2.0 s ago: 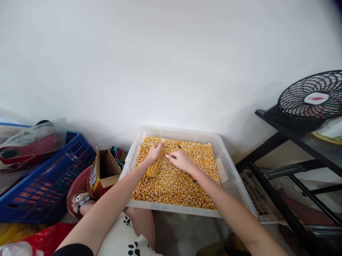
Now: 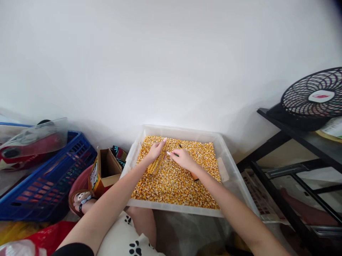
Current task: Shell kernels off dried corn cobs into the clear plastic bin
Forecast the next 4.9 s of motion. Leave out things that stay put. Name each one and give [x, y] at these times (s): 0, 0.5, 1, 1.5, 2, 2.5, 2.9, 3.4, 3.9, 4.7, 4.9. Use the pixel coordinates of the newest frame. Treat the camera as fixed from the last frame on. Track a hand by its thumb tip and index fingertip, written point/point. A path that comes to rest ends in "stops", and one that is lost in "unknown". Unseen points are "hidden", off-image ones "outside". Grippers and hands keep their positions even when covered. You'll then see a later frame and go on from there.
small green-handled pick tool: [174, 154] [175, 154] [174, 155] [173, 158] [175, 162] [175, 155] [172, 160] [173, 157] [176, 158] stops
left hand: [166, 140]/[166, 149] [165, 140]/[165, 149] [165, 140]/[165, 149] [169, 143]/[165, 153] [174, 149]/[169, 157] [167, 142]/[163, 151] [167, 142]/[163, 151] [169, 145]/[165, 154] [173, 150]/[167, 156] stops
right hand: [169, 153]/[173, 161] [169, 154]/[175, 161] [169, 154]/[175, 161] [169, 157]/[171, 164] [170, 164]/[178, 168] [170, 154]/[176, 161] [170, 157]/[172, 163] [169, 157]/[172, 164] [172, 160]/[179, 164] [169, 160]/[172, 166] [171, 159]/[176, 165]

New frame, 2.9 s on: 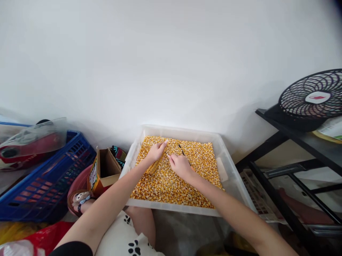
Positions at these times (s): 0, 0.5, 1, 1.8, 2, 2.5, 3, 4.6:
small green-handled pick tool: [172, 160] [172, 157] [176, 158] [174, 158] [174, 158] [176, 152] stops
left hand: [167, 142]/[163, 151] [169, 145]/[165, 154] [172, 150]/[166, 156] [172, 151]/[167, 158] [172, 149]/[166, 156] [165, 141]/[162, 149] [166, 141]/[160, 150] [165, 140]/[166, 150]
right hand: [170, 157]/[171, 163] [168, 157]/[171, 164] [171, 160]/[178, 164] [169, 161]/[172, 166] [170, 159]/[175, 165] [171, 152]/[177, 159] stops

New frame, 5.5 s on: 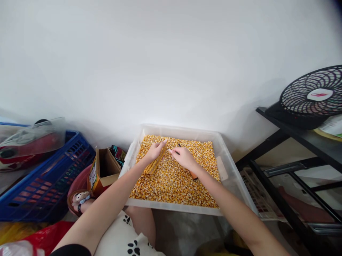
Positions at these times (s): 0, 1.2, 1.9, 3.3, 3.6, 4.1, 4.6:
yellow dried corn cob: [156, 159] [163, 161] [156, 160] [156, 161] [157, 161] [164, 164] [157, 160]
small green-handled pick tool: [175, 151] [178, 159] [178, 151] [179, 151] [180, 151] [180, 161] [181, 151]
left hand: [166, 141]/[163, 151] [175, 157]/[170, 161] [168, 144]/[163, 152] [169, 146]/[163, 154] [170, 147]/[164, 155] [177, 158]/[169, 164] [170, 147]/[164, 154]
right hand: [170, 151]/[176, 158] [174, 162]/[182, 166] [173, 151]/[180, 158] [173, 152]/[178, 159] [173, 153]/[178, 159] [178, 169]/[184, 171] [175, 152]/[180, 159]

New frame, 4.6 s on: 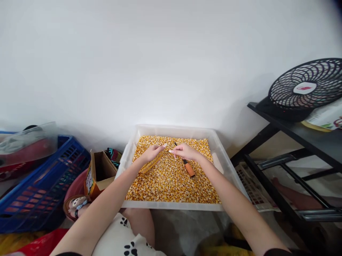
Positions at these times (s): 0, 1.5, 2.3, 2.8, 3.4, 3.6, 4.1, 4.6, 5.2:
yellow dried corn cob: [153, 160] [151, 159] [158, 157] [162, 155] [167, 155] [166, 154] [169, 154] [166, 148] [170, 153]
small green-handled pick tool: [177, 150] [172, 161] stops
left hand: [166, 146]/[160, 155] [165, 145]/[159, 154] [159, 136]/[163, 143] [156, 134]/[162, 137] [158, 137]/[159, 139] [155, 134]/[161, 138] [158, 136]/[159, 138] [156, 134]/[161, 136] [159, 137]/[163, 133]
right hand: [171, 152]/[176, 158] [168, 164]/[175, 167] [165, 158]/[163, 154] [157, 164]/[156, 156] [165, 165]/[163, 157] [165, 164]/[163, 155] [168, 164]/[165, 156] [167, 160]/[166, 148] [172, 163]/[169, 158]

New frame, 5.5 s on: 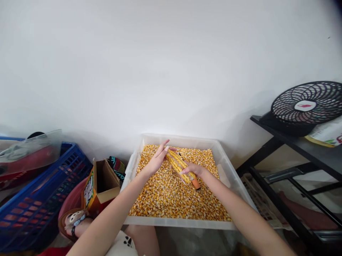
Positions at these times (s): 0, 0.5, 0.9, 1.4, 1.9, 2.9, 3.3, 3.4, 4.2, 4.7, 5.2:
yellow dried corn cob: [178, 164] [177, 162] [178, 159] [179, 160] [180, 158] [179, 159] [176, 157] [173, 162] [154, 151] [151, 151] [155, 152]
small green-handled pick tool: [183, 173] [183, 173] [183, 173] [183, 173] [183, 173] [183, 173] [183, 173] [183, 173] [182, 174] [170, 164] [167, 168]
left hand: [168, 147]/[170, 140] [166, 146]/[169, 144] [166, 145]/[171, 145] [168, 149]/[170, 147] [168, 149]/[171, 144] [169, 149]/[167, 150] [164, 146]/[168, 152] [169, 154]/[169, 161] [156, 144]/[160, 149] [153, 144]/[156, 146] unknown
right hand: [182, 174]/[176, 171] [179, 173]/[176, 167] [181, 172]/[178, 166] [185, 173]/[180, 166] [184, 171]/[180, 165] [182, 171]/[178, 160] [181, 167]/[177, 154] [181, 168]/[175, 156] [184, 175]/[183, 175] [174, 163]/[170, 163] [168, 169]/[168, 171]

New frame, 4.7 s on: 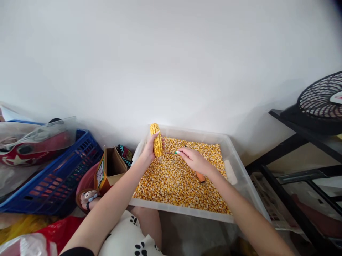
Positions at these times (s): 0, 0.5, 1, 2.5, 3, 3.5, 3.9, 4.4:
yellow dried corn cob: [157, 140] [160, 141] [164, 143] hidden [164, 149] stops
small green-handled pick tool: [175, 153] [172, 157] [172, 161] [170, 161] [172, 165] [172, 162] [171, 162] [170, 164]
right hand: [179, 153]/[175, 153] [173, 159]/[173, 161] [174, 161]/[174, 164] [172, 162]/[174, 165] [173, 165]/[175, 168] [174, 161]/[174, 165] [174, 161]/[174, 164] [172, 164]/[173, 167]

